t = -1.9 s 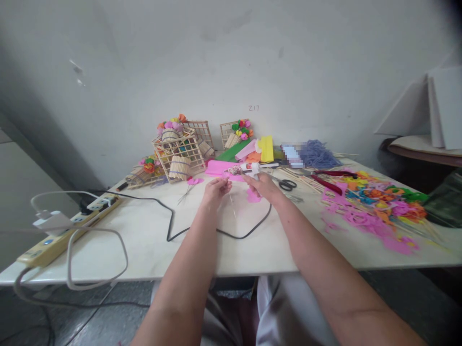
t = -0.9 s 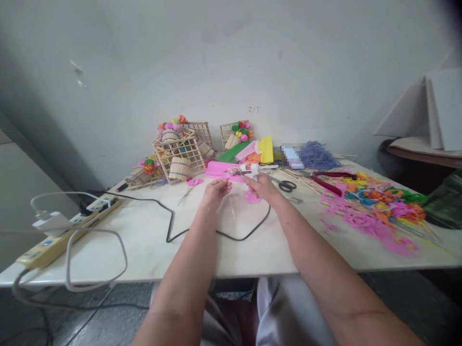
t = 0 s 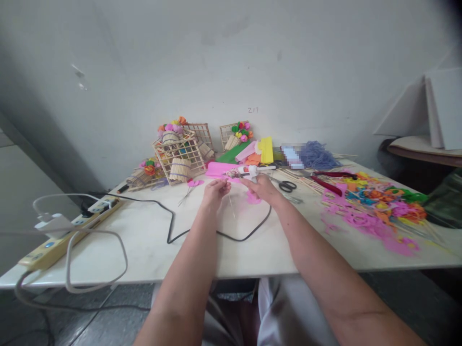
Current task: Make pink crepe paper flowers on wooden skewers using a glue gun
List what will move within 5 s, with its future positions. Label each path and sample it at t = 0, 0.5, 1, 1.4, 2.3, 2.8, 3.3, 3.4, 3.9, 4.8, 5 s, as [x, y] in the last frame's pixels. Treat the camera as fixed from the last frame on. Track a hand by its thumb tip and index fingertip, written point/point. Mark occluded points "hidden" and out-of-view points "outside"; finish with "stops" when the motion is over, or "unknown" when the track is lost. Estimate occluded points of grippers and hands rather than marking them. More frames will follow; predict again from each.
white hot glue gun: [248, 172] [249, 171] [251, 170] [245, 181] [242, 199] stops
wooden skewer with pink paper flower: [229, 190] [228, 190] [225, 188] [220, 186] [225, 187] [231, 189] [231, 189] [231, 190] [231, 190] [238, 188] [246, 189]
left hand: [227, 181]/[227, 181] [228, 180]/[227, 180] [223, 178]/[223, 179] [218, 174]/[218, 174] [224, 175]/[223, 175] [231, 178]/[231, 179] [232, 179]/[231, 180] [232, 179]/[231, 180] [232, 179]/[231, 180] [239, 183]/[239, 185] [246, 188]/[247, 189]
right hand: [242, 180]/[249, 188] [242, 179]/[248, 187] [244, 177]/[249, 186] [244, 186]/[247, 184] [242, 188]/[245, 189] [279, 187]/[276, 185] [277, 187]/[275, 186] [277, 186]/[275, 186] [275, 182]/[270, 182] [257, 177]/[258, 177] [249, 182]/[250, 181]

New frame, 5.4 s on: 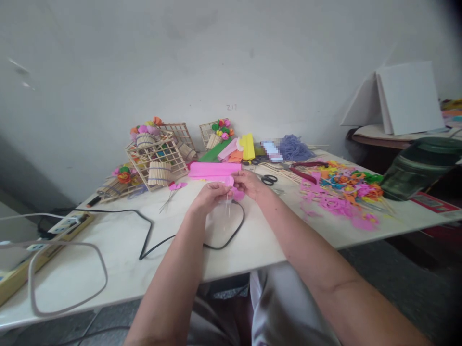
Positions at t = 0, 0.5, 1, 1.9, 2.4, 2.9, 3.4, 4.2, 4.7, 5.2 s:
wooden skewer with pink paper flower: [229, 189] [229, 190] [230, 190] [219, 186] [219, 186] [219, 186] [219, 186] [218, 187] [217, 186] [213, 186]
left hand: [229, 189]/[229, 189] [230, 190]/[231, 189] [230, 188]/[230, 188] [218, 178]/[215, 178] [216, 177]/[214, 177] [213, 177]/[212, 177] [212, 177]/[212, 176] [213, 176]/[212, 175] [213, 176]/[211, 176] [206, 175]/[206, 174]
right hand: [231, 179]/[232, 178] [232, 176]/[232, 175] [231, 175]/[235, 176] [223, 184]/[225, 187] [222, 188]/[224, 189] [223, 189]/[225, 189] [222, 192]/[225, 192] [220, 195]/[223, 195] [220, 195]/[222, 197] [224, 192]/[221, 186]

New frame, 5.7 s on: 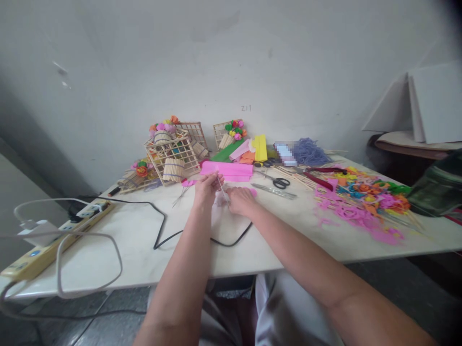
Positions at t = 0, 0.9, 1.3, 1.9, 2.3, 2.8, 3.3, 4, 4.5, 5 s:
white hot glue gun: [225, 199] [254, 162] [251, 165] [250, 166] [249, 166] [250, 165] [249, 166] [248, 167] stops
right hand: [230, 203]/[227, 194] [247, 170]/[246, 176] [246, 172]/[244, 180] [245, 173]/[246, 183] [245, 173]/[247, 183] [245, 172]/[248, 183] [244, 173]/[247, 184] [243, 174]/[246, 185] stops

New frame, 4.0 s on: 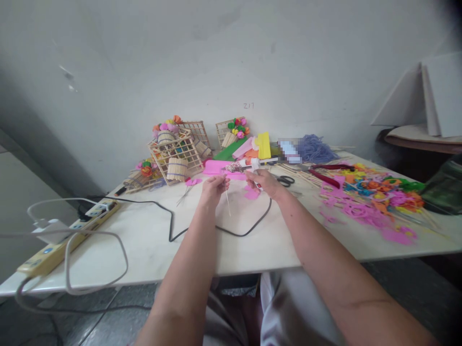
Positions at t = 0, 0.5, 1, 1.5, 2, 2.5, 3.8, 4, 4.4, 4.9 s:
white hot glue gun: [251, 164] [250, 166] [248, 166] [249, 165] [248, 166] [247, 167] [251, 164] [253, 162] [244, 174] [229, 192]
wooden skewer with pink paper flower: [226, 185] [225, 183] [226, 183] [227, 182] [226, 182] [226, 183] [224, 181] [223, 182] [217, 180] [216, 175]
left hand: [226, 176]/[226, 177] [225, 175]/[225, 176] [225, 176]/[225, 176] [226, 177]/[227, 177] [225, 177]/[224, 176] [225, 176]/[225, 176] [225, 176]/[225, 177] [225, 177]/[225, 176] [216, 173]/[215, 171] [217, 171]/[215, 168]
right hand: [246, 172]/[249, 183] [246, 174]/[249, 184] [245, 175]/[250, 185] [244, 174]/[251, 185] [245, 174]/[252, 186] [243, 175]/[250, 184] [245, 171]/[253, 182] [247, 169]/[253, 180] [240, 181]/[245, 179] [232, 196]/[230, 187]

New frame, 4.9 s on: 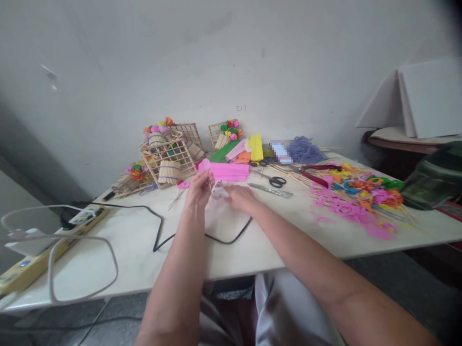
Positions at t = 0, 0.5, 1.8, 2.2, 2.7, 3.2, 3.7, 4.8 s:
wooden skewer with pink paper flower: [209, 178] [218, 182] [224, 186] [231, 183] [237, 185] stops
left hand: [210, 173]/[207, 171] [218, 176]/[218, 175] [224, 180]/[225, 180] [229, 184]/[229, 185] [233, 189]/[234, 188] [233, 191]/[235, 189] [234, 192]/[235, 190] [232, 185]/[232, 185]
right hand: [225, 199]/[223, 189] [247, 181]/[250, 184] [243, 183]/[246, 181] [244, 174]/[245, 173] [242, 179]/[241, 177] [241, 182]/[241, 179] [240, 183]/[240, 179] [233, 177]/[235, 181]

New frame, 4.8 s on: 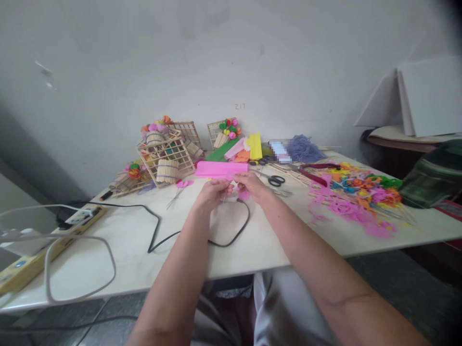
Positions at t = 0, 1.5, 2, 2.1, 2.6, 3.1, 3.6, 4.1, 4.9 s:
left hand: [230, 184]/[230, 184] [230, 183]/[230, 183] [234, 185]/[234, 185] [234, 185]/[235, 185] [235, 187]/[236, 186] [235, 188]/[236, 187] stops

